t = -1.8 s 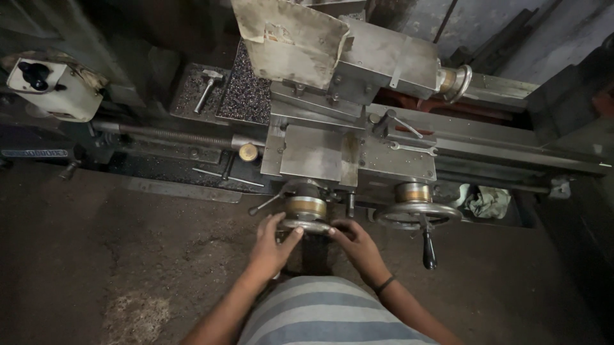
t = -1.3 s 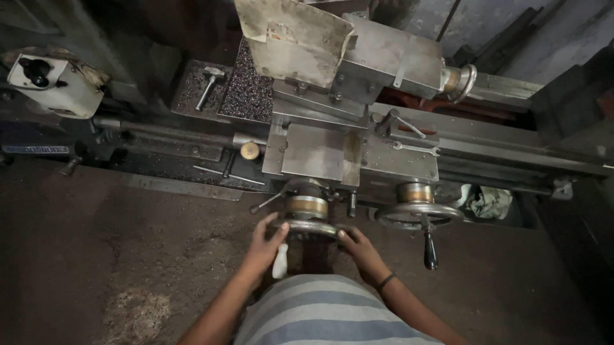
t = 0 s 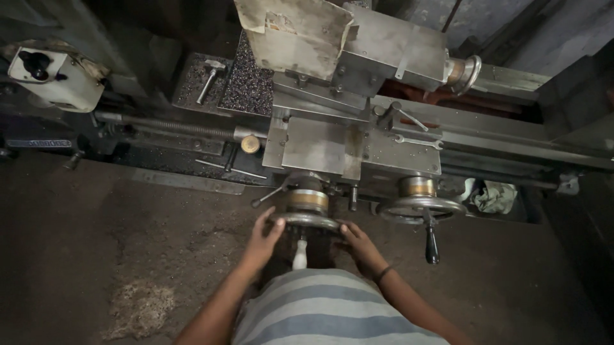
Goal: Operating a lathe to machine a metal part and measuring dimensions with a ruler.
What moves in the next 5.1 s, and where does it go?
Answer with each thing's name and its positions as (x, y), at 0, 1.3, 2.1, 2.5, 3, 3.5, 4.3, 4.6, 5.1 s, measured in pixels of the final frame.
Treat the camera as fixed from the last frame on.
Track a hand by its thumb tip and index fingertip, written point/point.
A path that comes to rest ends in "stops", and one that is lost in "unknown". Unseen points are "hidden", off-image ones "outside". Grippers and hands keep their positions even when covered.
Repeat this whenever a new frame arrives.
left hand: (278, 221)/(270, 211) (287, 220)/(276, 209) (308, 239)/(289, 209) (275, 217)/(275, 210) (275, 218)/(270, 212) (289, 221)/(280, 207) (291, 221)/(282, 206) (290, 222)/(281, 207) (253, 239)/(237, 237)
right hand: (343, 227)/(335, 224) (338, 230)/(333, 225) (325, 230)/(325, 219) (338, 229)/(333, 224) (334, 229)/(332, 221) (333, 231)/(332, 220) (329, 231)/(331, 216) (333, 230)/(334, 217) (343, 228)/(338, 221)

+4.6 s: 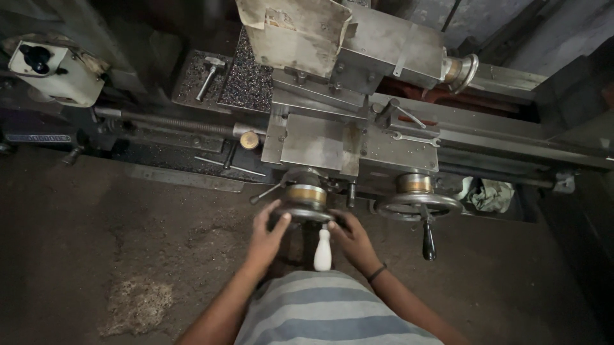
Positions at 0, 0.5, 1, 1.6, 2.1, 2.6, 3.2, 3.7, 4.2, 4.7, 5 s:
left hand: (287, 217)/(278, 202) (251, 235)/(235, 234) (287, 210)/(274, 198) (283, 215)/(273, 209) (305, 217)/(288, 203) (280, 207)/(271, 201) (299, 210)/(283, 200) (279, 209)/(277, 207) (305, 215)/(283, 203) (282, 207)/(279, 203) (292, 209)/(277, 201)
right hand: (331, 226)/(331, 213) (341, 224)/(336, 218) (326, 223)/(326, 210) (349, 222)/(341, 217) (339, 222)/(336, 215) (346, 218)/(337, 216) (340, 219)/(335, 214) (348, 220)/(338, 217) (335, 220)/(336, 219) (345, 218)/(333, 216) (339, 215)/(333, 215)

